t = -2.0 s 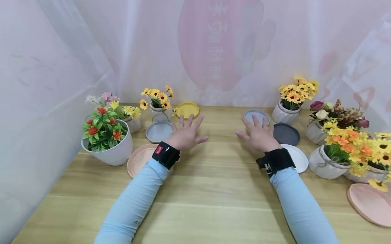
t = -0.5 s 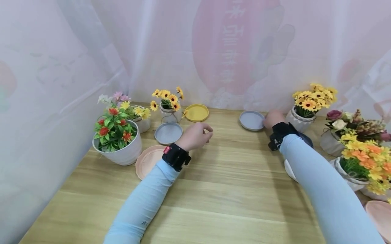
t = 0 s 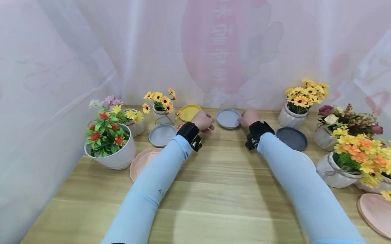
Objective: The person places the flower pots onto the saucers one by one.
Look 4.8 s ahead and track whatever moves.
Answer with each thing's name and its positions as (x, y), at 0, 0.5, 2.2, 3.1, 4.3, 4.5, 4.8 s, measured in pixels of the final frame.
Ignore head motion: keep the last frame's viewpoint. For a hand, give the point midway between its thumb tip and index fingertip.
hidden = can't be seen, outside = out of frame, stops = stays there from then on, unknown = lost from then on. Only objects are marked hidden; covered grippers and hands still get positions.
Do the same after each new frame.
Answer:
light blue-grey saucer: (229, 119) (223, 120) (221, 125) stops
ribbed white pot of dense yellow sunflowers: (298, 107) (298, 107) (294, 105) hidden (223, 103) stops
right hand: (235, 119) (228, 121) (291, 117) unknown

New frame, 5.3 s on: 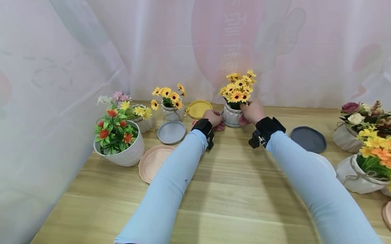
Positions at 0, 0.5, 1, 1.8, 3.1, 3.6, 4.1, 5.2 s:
dark grey saucer: (308, 140) (308, 140) (308, 140) (308, 140) (308, 140) (306, 139) (296, 126) (264, 118)
left hand: (217, 117) (217, 117) (217, 117) (217, 117) (240, 122) (244, 131) (244, 132) (250, 118)
right hand: (236, 107) (240, 105) (238, 105) (239, 104) (313, 134) (318, 139) (306, 133) (271, 121)

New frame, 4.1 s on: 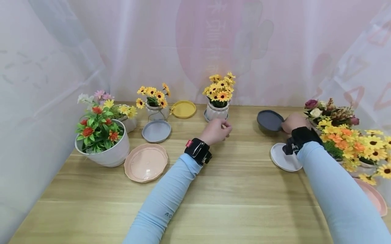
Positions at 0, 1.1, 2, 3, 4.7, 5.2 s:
dark grey saucer: (271, 121) (243, 116) (243, 116) (250, 118) stops
white pot of orange and yellow flowers: (337, 146) (337, 146) (337, 146) (337, 146) (329, 146) (319, 125)
left hand: (226, 128) (231, 116) stops
right hand: (278, 127) (249, 119) (251, 118) (309, 160) (327, 143) (320, 125)

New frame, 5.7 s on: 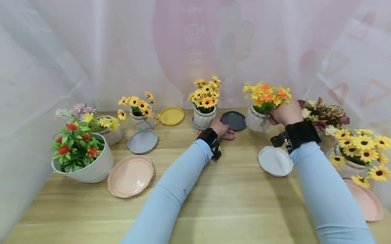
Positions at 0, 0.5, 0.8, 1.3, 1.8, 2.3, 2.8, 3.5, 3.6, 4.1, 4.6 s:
white pot of orange and yellow flowers: (263, 106) (242, 104) (237, 105) stops
white saucer: (276, 161) (276, 161) (276, 161) (276, 161) (276, 161) (276, 161) (276, 161) (279, 165) (279, 164) (281, 153) (277, 122)
left hand: (220, 122) (221, 122) (221, 121) (220, 121) (220, 121) (230, 131) (250, 157) (242, 161) (242, 159) (247, 148) (248, 124)
right hand: (262, 105) (241, 103) (236, 104) (236, 105) (252, 111) (279, 141) (287, 158) (285, 162) (285, 163) (287, 156) (280, 131)

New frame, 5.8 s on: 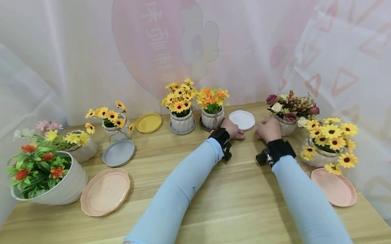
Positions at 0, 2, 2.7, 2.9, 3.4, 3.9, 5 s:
white pot of purple and cream roses: (288, 113) (278, 106) (249, 104) (248, 105) (247, 106) stops
left hand: (230, 125) (230, 124) (231, 125) (232, 126) (230, 125) (233, 127) (125, 164)
right hand: (254, 125) (274, 105) (245, 105) (244, 106) (244, 108) (246, 107) (214, 142)

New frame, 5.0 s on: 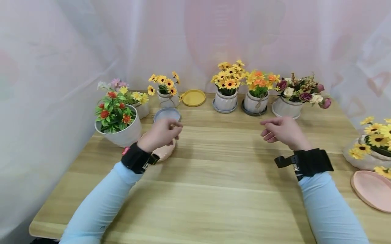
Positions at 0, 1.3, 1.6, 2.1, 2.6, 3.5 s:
large peach scalloped saucer: (164, 149) (154, 146) (158, 144) (203, 133) (252, 131) (277, 135)
left hand: (178, 127) (136, 151) (141, 152) (182, 136) (229, 132) (255, 141)
right hand: (257, 124) (169, 146) (172, 145) (216, 132) (263, 131) (287, 135)

